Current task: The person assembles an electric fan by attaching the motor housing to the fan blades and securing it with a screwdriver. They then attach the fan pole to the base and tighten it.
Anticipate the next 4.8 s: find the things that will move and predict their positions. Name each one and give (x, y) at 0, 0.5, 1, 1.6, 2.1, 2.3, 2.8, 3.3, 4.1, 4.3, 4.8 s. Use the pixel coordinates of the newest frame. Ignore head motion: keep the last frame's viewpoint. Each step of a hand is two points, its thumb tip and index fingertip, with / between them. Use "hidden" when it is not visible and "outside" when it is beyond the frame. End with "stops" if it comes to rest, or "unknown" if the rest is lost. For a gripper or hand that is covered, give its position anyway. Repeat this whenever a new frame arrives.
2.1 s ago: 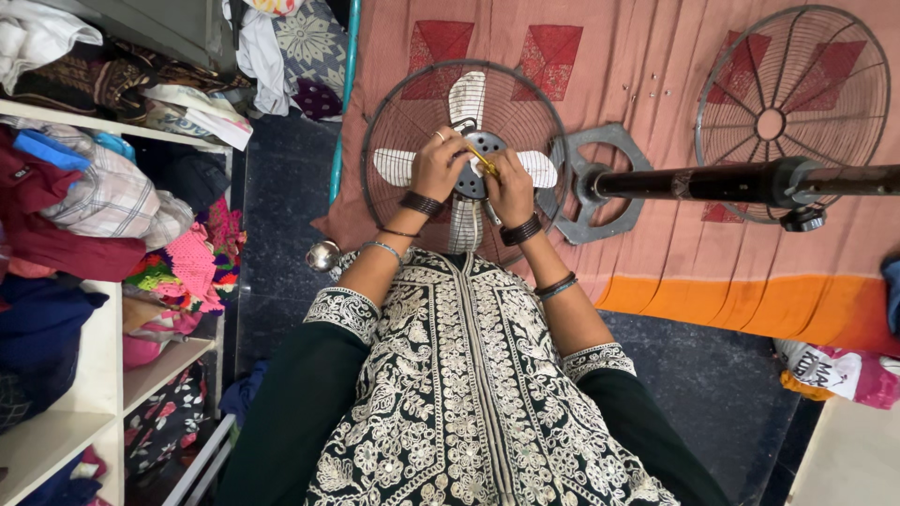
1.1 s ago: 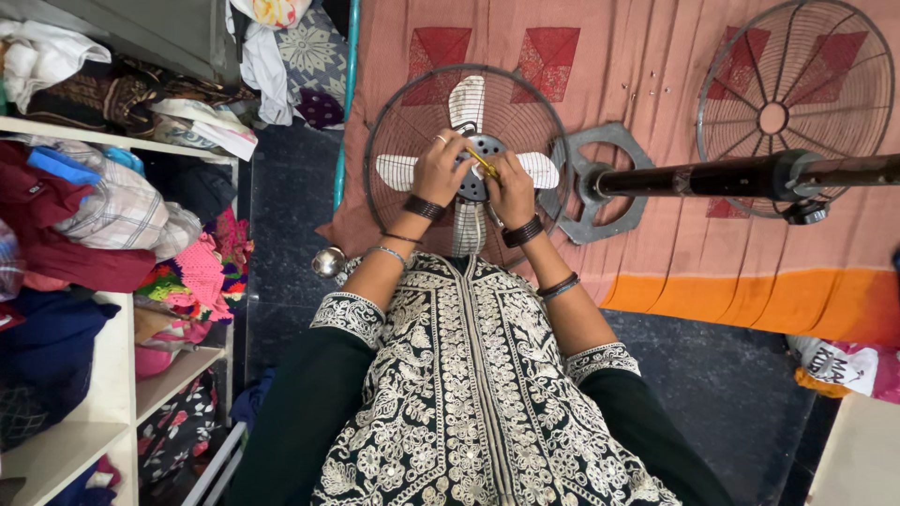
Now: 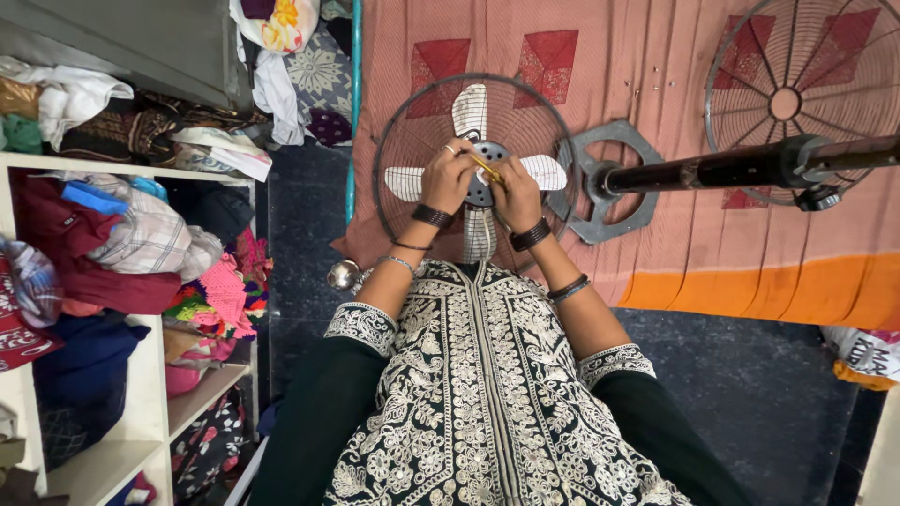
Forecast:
yellow-handled screwdriver: (488, 169) (487, 169) (486, 168) (489, 166) (475, 151) (464, 156) (464, 160) (466, 157) (503, 157) stops
left hand: (476, 162)/(479, 158) (469, 164)/(470, 153) (474, 166)/(468, 155) (480, 183)/(477, 173) stops
right hand: (492, 178)/(490, 168) (491, 179)/(490, 169) (489, 178)/(489, 167) (489, 176)/(489, 170) (476, 161)/(478, 150) (474, 163)/(474, 152) (476, 169)/(473, 155) (476, 166)/(476, 154) (508, 164)/(502, 152) (502, 164)/(495, 153) (499, 164)/(492, 155)

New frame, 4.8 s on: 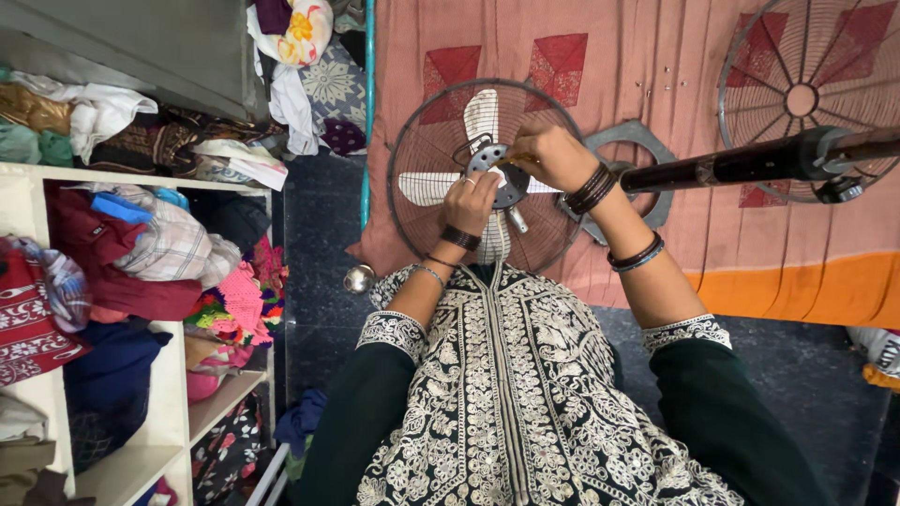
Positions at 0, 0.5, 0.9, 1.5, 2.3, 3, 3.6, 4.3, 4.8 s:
yellow-handled screwdriver: (515, 160) (502, 156) (494, 141) hidden hidden hidden (522, 150) (512, 147) (512, 148)
left hand: (498, 180)/(495, 175) (498, 180)/(495, 175) (499, 181)/(494, 178) (497, 182)/(494, 176) (500, 182)/(494, 178) (499, 183)/(496, 179) (508, 207)/(504, 175) stops
right hand: (515, 164)/(508, 155) (499, 163)/(505, 159) (498, 162)/(494, 144) (498, 166)/(501, 159) (501, 168)/(511, 160) (504, 159)/(510, 149) (529, 151)/(521, 143) (518, 146)/(509, 140) (516, 147)/(509, 144)

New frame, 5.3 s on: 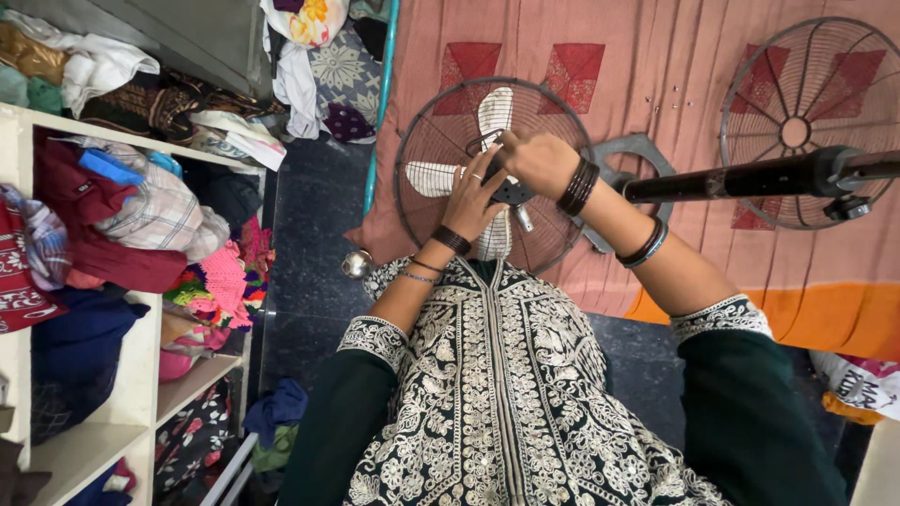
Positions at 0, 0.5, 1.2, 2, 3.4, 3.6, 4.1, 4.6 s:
right hand: (517, 162)/(510, 153) (519, 149)/(528, 152) (514, 159)/(529, 153) (514, 155)/(519, 151) (518, 149)/(526, 150) (518, 157)/(527, 154) (515, 153)/(528, 155) (532, 153)/(539, 146)

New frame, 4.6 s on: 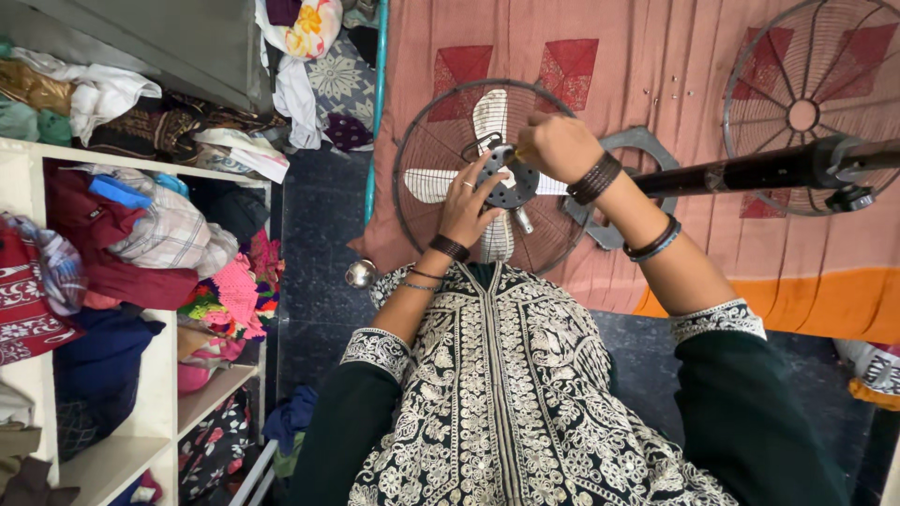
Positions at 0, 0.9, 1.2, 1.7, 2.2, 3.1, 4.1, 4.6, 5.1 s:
right hand: (521, 153)/(527, 145) (532, 158)/(529, 153) (530, 161)/(527, 152) (532, 162)/(529, 153) (533, 163)/(528, 154) (508, 170)/(512, 166) (514, 157)/(525, 154) (508, 167)/(514, 167) (517, 159)/(525, 160)

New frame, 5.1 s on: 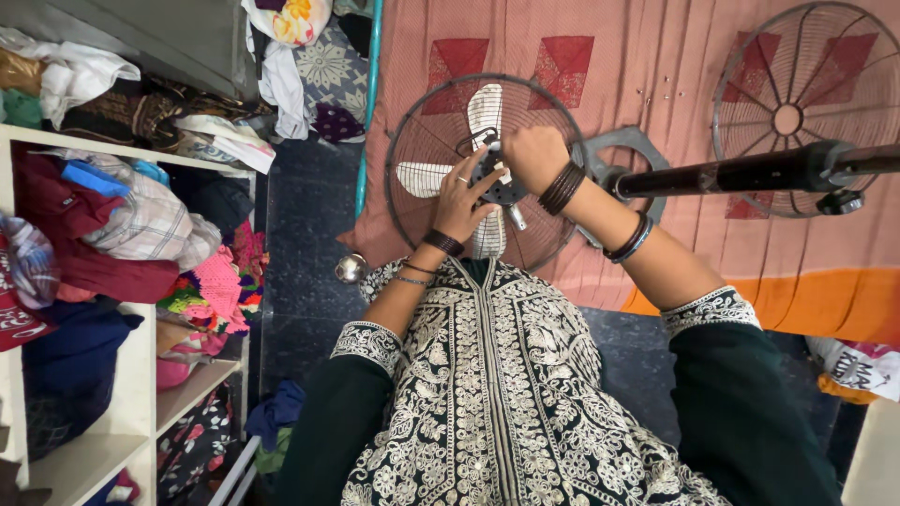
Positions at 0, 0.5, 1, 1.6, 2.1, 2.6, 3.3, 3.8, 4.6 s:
left hand: (498, 211)/(507, 168) (498, 210)/(505, 167) (500, 211)/(504, 168) (501, 212)/(505, 169) (503, 211)/(508, 168) (503, 211)/(507, 170) (500, 212)/(506, 171) (502, 213)/(505, 174) (510, 157)/(506, 149)
right hand: (511, 153)/(518, 154) (503, 161)/(511, 145) (508, 162)/(509, 144) (509, 160)/(514, 144) (506, 158)/(510, 158) (504, 160)/(511, 162) (510, 162)/(513, 158) (504, 153)/(512, 149) (510, 168)/(488, 146)

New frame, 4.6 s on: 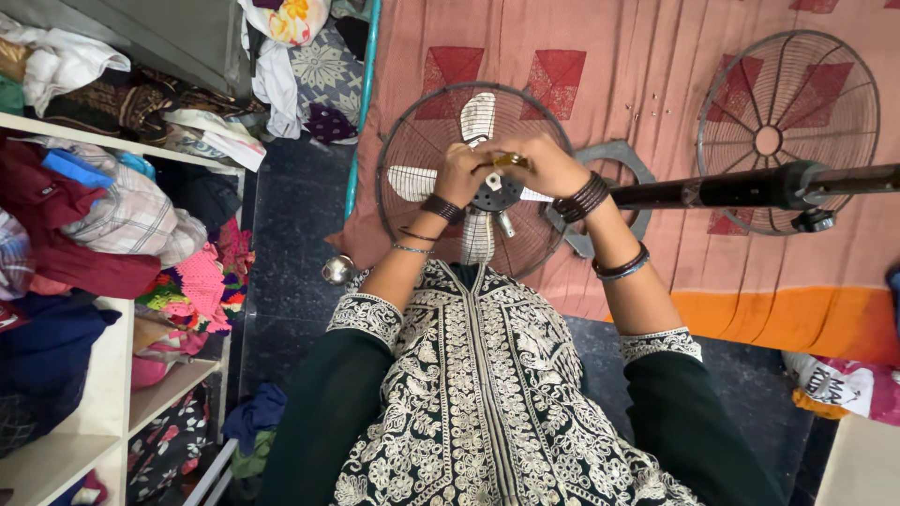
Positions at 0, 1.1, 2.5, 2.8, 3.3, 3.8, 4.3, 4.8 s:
left hand: (501, 165)/(497, 156) (497, 162)/(495, 146) (500, 163)/(508, 149) (493, 158)/(495, 146) (497, 165)/(498, 154) (491, 160)/(500, 145) (499, 154)/(504, 137) (502, 164)/(505, 148)
right hand: (500, 173)/(480, 150) (494, 158)/(504, 143) (494, 168)/(497, 150) (497, 165)/(494, 143) (490, 172)/(497, 159) (499, 163)/(493, 146) (493, 155)/(509, 141) (488, 157)/(498, 144)

